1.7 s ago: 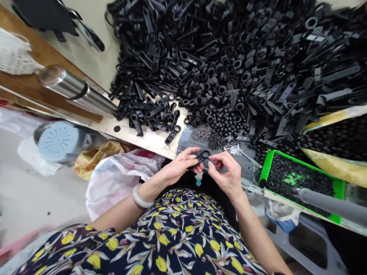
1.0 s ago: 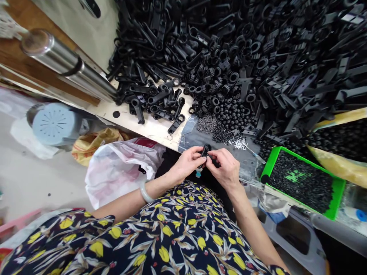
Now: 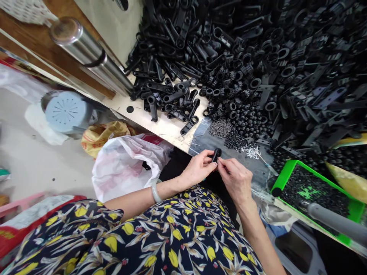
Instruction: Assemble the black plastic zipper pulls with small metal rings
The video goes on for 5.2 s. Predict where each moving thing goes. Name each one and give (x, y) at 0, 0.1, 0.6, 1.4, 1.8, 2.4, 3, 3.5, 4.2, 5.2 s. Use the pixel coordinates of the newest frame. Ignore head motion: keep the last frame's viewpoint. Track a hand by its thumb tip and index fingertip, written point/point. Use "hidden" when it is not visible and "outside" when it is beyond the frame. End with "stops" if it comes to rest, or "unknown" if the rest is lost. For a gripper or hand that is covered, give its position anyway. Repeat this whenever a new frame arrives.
black plastic ring-ended pull: (216, 156) (216, 155) (215, 156) (213, 157) (219, 154) (218, 152) (220, 145) (220, 146) (220, 148) (222, 156)
flat black plastic cover piece: hidden hidden hidden hidden (284, 140) (296, 141) (225, 159) (224, 157) (222, 160) (218, 159)
left hand: (217, 165)/(218, 156) (218, 165)/(218, 156) (217, 167)/(219, 155) (219, 168)/(216, 155) (226, 159)/(220, 154) (221, 151)/(222, 145) (231, 151)/(221, 139) (228, 150)/(221, 142) (228, 152)/(222, 145) (225, 169)/(225, 136)
right hand: (220, 162)/(218, 163) (220, 161)/(218, 163) (220, 157)/(221, 164) (226, 166)/(219, 158) (283, 144)/(285, 148) (305, 138)/(308, 137) (231, 163)/(228, 164) (229, 163)/(226, 164) (223, 164)/(224, 165) (223, 159)/(219, 153)

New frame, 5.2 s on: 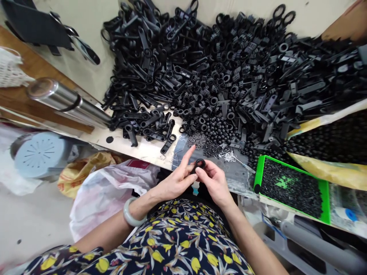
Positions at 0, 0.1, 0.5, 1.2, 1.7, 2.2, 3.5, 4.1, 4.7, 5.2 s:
black plastic ring-ended pull: (198, 166) (198, 165) (199, 168) (189, 159) (190, 161) (194, 162) (199, 163) stops
flat black plastic cover piece: (195, 170) (195, 169) (196, 171) (190, 168) (190, 168) (197, 163) (202, 164) stops
left hand: (200, 177)/(197, 147) (200, 175)/(196, 147) (202, 179)/(199, 147) (196, 160)/(198, 151) (195, 166)/(198, 164) (184, 163)/(187, 155) (199, 149)/(199, 150) (199, 148)/(199, 151) (241, 139)/(238, 141) (226, 154)/(224, 151)
right hand: (197, 169)/(196, 164) (197, 168)/(195, 163) (196, 173)/(194, 165) (190, 174)/(191, 167) (187, 174)/(188, 180) (201, 169)/(199, 164) (220, 164)/(217, 164) (236, 154)/(233, 152) (246, 163)/(240, 160) (238, 163)/(234, 161)

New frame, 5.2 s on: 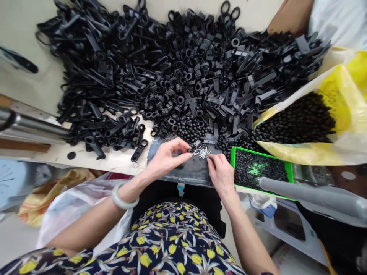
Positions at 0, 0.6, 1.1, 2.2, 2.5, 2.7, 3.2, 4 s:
black plastic ring-ended pull: (174, 167) (173, 169) (179, 167) stops
gray electric screwdriver: (310, 196) (310, 196) (310, 196) (310, 196) (310, 196) (310, 196) (310, 196) (240, 183)
left hand: (192, 153)/(191, 150) (177, 173)/(178, 168) (181, 168)/(183, 164) stops
right hand: (210, 159)/(208, 158) (207, 159)/(206, 159) (195, 159)/(194, 160) (189, 162)/(190, 158) (187, 164)/(186, 160) (185, 166)/(181, 164) (189, 183)/(182, 172) (217, 179)/(237, 154)

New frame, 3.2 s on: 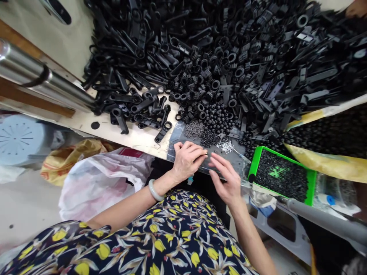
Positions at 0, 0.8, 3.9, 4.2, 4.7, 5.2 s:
black plastic ring-ended pull: (163, 132) (163, 132) (165, 129) (174, 144) (176, 151) (187, 150)
gray electric screwdriver: (327, 221) (311, 189) (296, 205) stops
left hand: (207, 154)/(207, 153) (208, 154)/(208, 153) (168, 134)/(162, 115) (174, 150)/(174, 141) (181, 154)/(178, 143) (196, 157)/(197, 159)
right hand: (214, 173)/(211, 161) (260, 176)/(293, 154) (235, 165)/(234, 161) (198, 141)/(197, 141) (196, 138)/(197, 141) (205, 157)/(203, 158)

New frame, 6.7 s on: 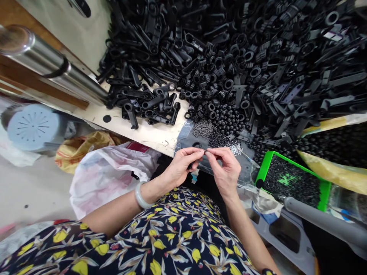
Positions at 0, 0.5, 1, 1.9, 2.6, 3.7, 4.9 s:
black plastic ring-ended pull: (196, 149) (193, 148) (193, 146) (196, 149) (196, 157) stops
left hand: (206, 153)/(206, 155) (204, 152)/(204, 158) (202, 149)/(202, 153) (204, 156)/(206, 159) (200, 168)/(202, 152) (194, 171)/(199, 150) (194, 170)/(198, 148)
right hand: (209, 153)/(208, 152) (208, 156)/(205, 154) (205, 157)/(205, 149) (207, 156)/(206, 152) (201, 160)/(199, 157) (198, 159)/(199, 162) (198, 159)/(202, 164)

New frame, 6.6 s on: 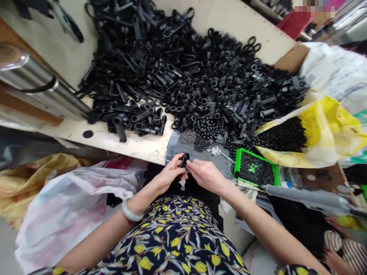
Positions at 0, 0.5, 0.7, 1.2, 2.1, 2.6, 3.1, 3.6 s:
black plastic ring-ended pull: (184, 161) (195, 153) (195, 151) (194, 149) (197, 152) (195, 153) (196, 153) (195, 156)
flat black plastic cover piece: hidden (227, 126) (226, 128) (220, 142) (202, 158) (199, 158) (198, 159) (194, 163)
left hand: (188, 169)/(188, 157) (201, 154)/(196, 151) (201, 153)/(198, 147) (198, 154)/(196, 143) (203, 154)/(201, 149) (203, 155)/(201, 150) (203, 155)/(201, 154) (200, 151)/(199, 155)
right hand: (194, 166)/(189, 165) (227, 130)/(228, 126) (227, 131)/(227, 126) (226, 143)/(228, 143) (206, 159)/(204, 162) (204, 159)/(203, 163) (201, 162)/(200, 167) (209, 160)/(209, 161)

